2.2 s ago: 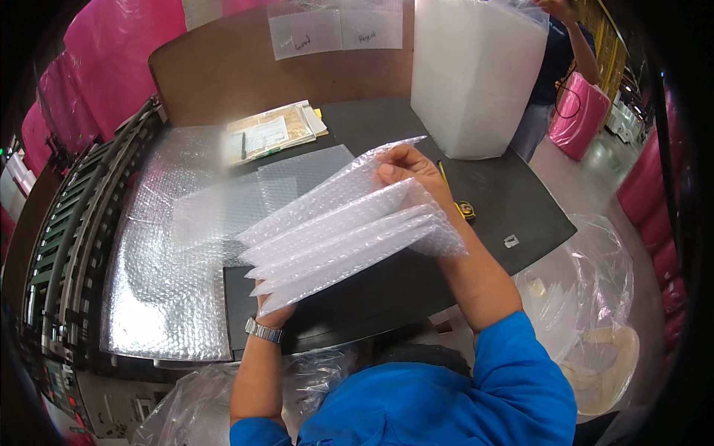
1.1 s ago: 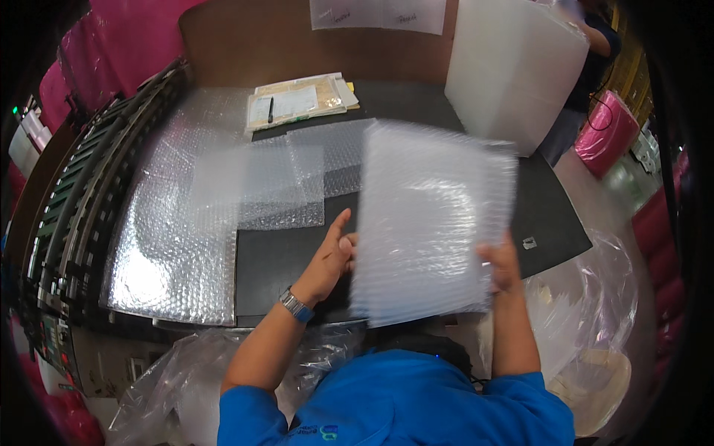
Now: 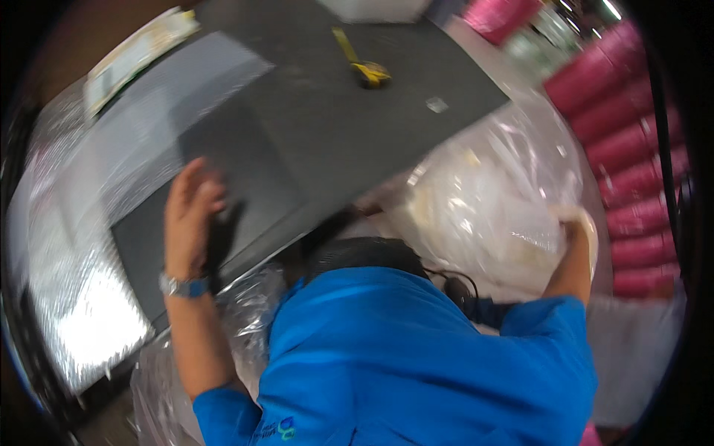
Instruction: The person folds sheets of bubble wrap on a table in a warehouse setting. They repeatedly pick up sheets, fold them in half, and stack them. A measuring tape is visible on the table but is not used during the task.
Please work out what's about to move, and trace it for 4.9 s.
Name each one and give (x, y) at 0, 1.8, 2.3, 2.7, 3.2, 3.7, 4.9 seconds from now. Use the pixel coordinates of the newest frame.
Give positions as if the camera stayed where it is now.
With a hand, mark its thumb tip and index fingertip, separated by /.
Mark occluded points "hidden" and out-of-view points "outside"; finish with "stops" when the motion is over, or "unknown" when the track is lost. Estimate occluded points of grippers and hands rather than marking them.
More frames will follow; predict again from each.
stack of clear bubble wrap sheets: (156, 123) (156, 123) (150, 139) (181, 143) (201, 177) (177, 131) (152, 122)
left hand: (210, 181)/(205, 161) (244, 355)/(225, 321) (92, 182)/(66, 189) (107, 159)/(98, 170) (143, 195)/(132, 187) (141, 193)/(94, 189) (145, 205)/(122, 193)
right hand: (557, 222)/(562, 223) (218, 64)/(233, 34) (193, 65)/(211, 43) (199, 87)/(222, 54) (206, 113)/(216, 73) (235, 76)/(241, 23) (237, 58)/(246, 6)

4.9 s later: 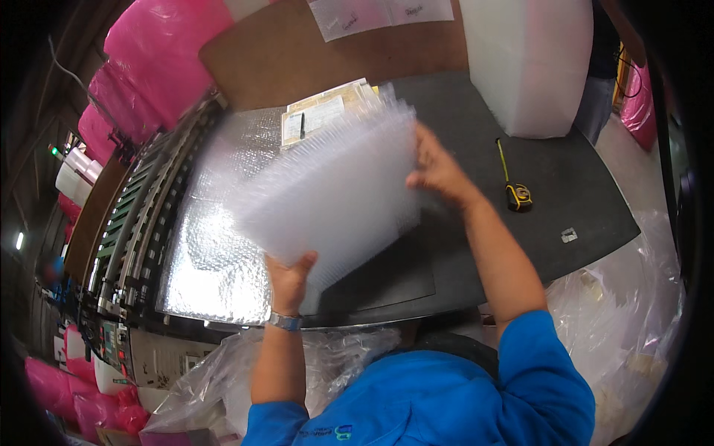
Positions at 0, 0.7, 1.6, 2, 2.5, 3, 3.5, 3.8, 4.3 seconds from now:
stack of clear bubble wrap sheets: (335, 195) (361, 199) (161, 236) (162, 237) (164, 234) (143, 267) (119, 271) (117, 272) (243, 211)
left hand: (314, 246)/(299, 229) (337, 265)/(313, 250) (185, 295)/(167, 301) (184, 297)/(166, 303) (184, 296)/(165, 301) (152, 312)/(158, 293) (137, 317)/(141, 290) (135, 319)/(138, 292) (260, 291)/(267, 267)
right hand: (401, 174)/(413, 123) (392, 195)/(396, 187) (396, 198)/(394, 181) (396, 199)/(394, 182) (396, 198)/(394, 183) (403, 194)/(402, 180) (400, 199)/(397, 185) (396, 202)/(392, 188) (380, 260)/(362, 223)

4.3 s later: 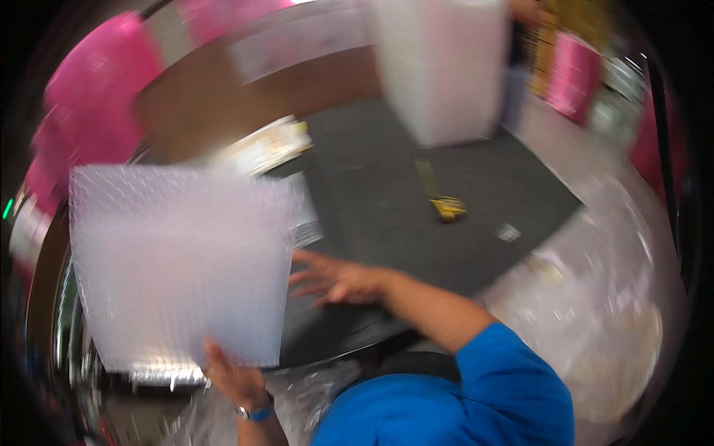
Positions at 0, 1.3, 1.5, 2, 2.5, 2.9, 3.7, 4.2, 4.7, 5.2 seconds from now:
stack of clear bubble wrap sheets: (258, 222) (258, 222) (258, 222) (258, 222) (258, 222) (258, 222) (261, 227) (287, 205) (301, 223) (287, 230)
left hand: (211, 344)/(215, 318) (339, 270)/(339, 259) (330, 261)/(329, 254) (248, 235)/(247, 234) (257, 230)/(255, 228) (254, 231)/(249, 227) (212, 242)/(189, 239) (244, 233)/(225, 214) (228, 238)/(227, 233) (210, 237)/(209, 233)
right hand: (323, 296)/(300, 262) (604, 328)/(611, 347) (594, 247)/(604, 239) (309, 185)/(330, 167) (306, 181)/(315, 170) (314, 177)/(313, 179) (297, 184)/(308, 173) (305, 187)/(308, 169) (301, 195)/(312, 171) (298, 194)/(311, 173)

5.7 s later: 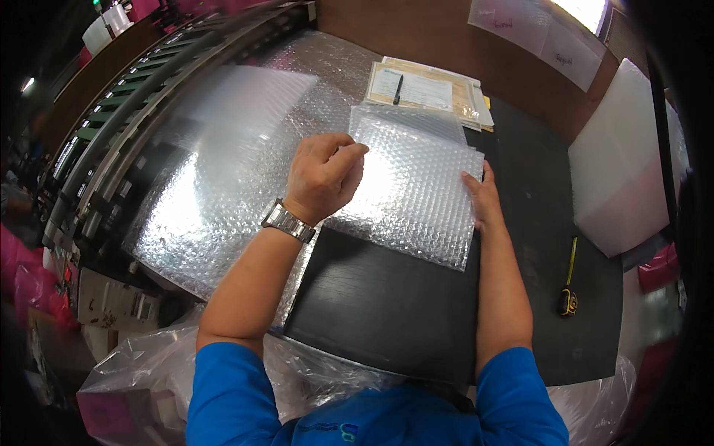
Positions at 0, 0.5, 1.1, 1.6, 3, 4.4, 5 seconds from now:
stack of clear bubble wrap sheets: (404, 187) (408, 188) (441, 220) (460, 256) (556, 259) (489, 253) (303, 118)
left hand: (353, 156)/(361, 150) (327, 199)/(307, 149) (331, 175)/(324, 169) (452, 260)/(450, 241) (393, 258)/(284, 183) (403, 296)/(395, 272) (275, 234)/(226, 216)
right hand: (463, 173)/(480, 162) (465, 173)/(476, 161) (485, 212)/(502, 192) (504, 235)/(506, 214) (537, 268)/(561, 223) (551, 280)/(534, 213) (495, 241)/(491, 219)

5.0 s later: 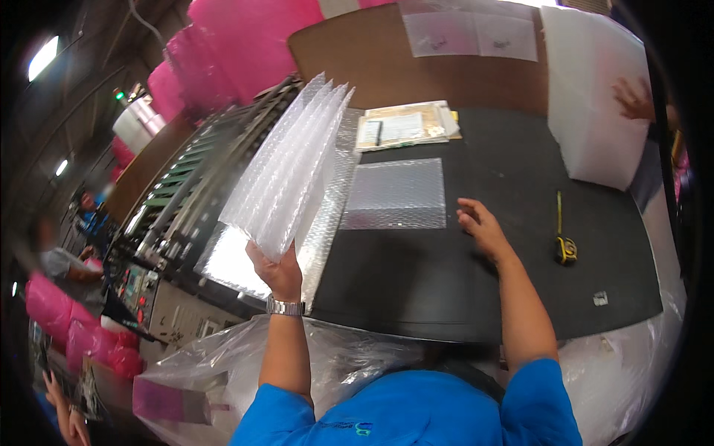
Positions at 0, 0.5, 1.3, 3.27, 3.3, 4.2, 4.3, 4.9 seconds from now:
stack of clear bubble wrap sheets: (290, 167) (234, 190) (277, 219) (307, 255) (307, 256) (330, 216) (324, 212) (334, 231)
single clear bubble wrap sheet: hidden hidden hidden (328, 145) (306, 161) (218, 377) (218, 377) hidden
left hand: (290, 235)/(261, 227) (239, 253)/(213, 253) (264, 285)/(236, 276) (315, 280)/(291, 273) (315, 279)/(292, 272) (327, 277)/(300, 268) (320, 283)/(294, 272) (315, 293)/(290, 279)
right hand: (460, 216)/(460, 202) (456, 223)/(456, 211) (437, 207)/(431, 188) (476, 68)/(469, 62) (456, 72)/(441, 57) (253, 359)/(243, 342) (269, 315)/(258, 294) (392, 180)/(389, 180)

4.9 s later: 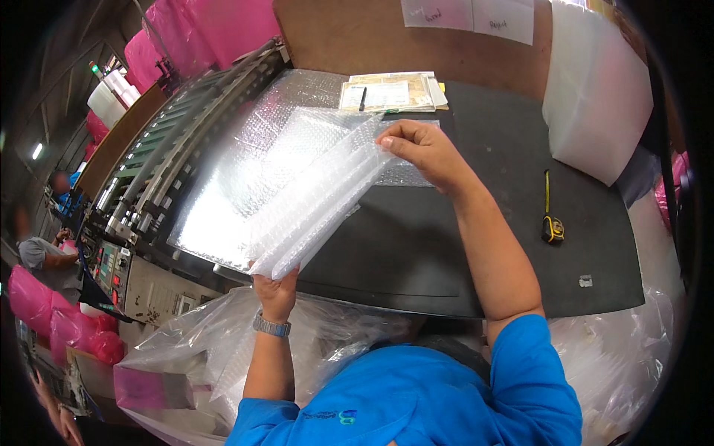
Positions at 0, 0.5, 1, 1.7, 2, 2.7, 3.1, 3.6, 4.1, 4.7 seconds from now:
stack of clear bubble wrap sheets: (318, 195) (311, 195) (325, 205) (326, 202) (325, 209) (328, 206) (340, 202) (357, 218) (346, 206) (664, 323)
single clear bubble wrap sheet: hidden hidden hidden hidden hidden hidden (366, 34) (203, 366) hidden hidden
left hand: (296, 263)/(269, 248) (292, 258)/(257, 238) (296, 264)/(262, 237) (297, 265)/(271, 242) (295, 265)/(269, 243) (300, 263)/(287, 247) (326, 241)/(306, 224) (340, 247)/(326, 235) (336, 260)/(329, 243) (450, 367)/(460, 343)
right hand: (385, 142)/(380, 142) (375, 145)/(365, 140) (360, 145)/(353, 146) (367, 151)/(354, 143) (366, 156)/(351, 148) (377, 145)/(364, 131) (538, 25)/outside (208, 344)/(206, 343) (452, 289)/(472, 239) (655, 350)/(656, 339)

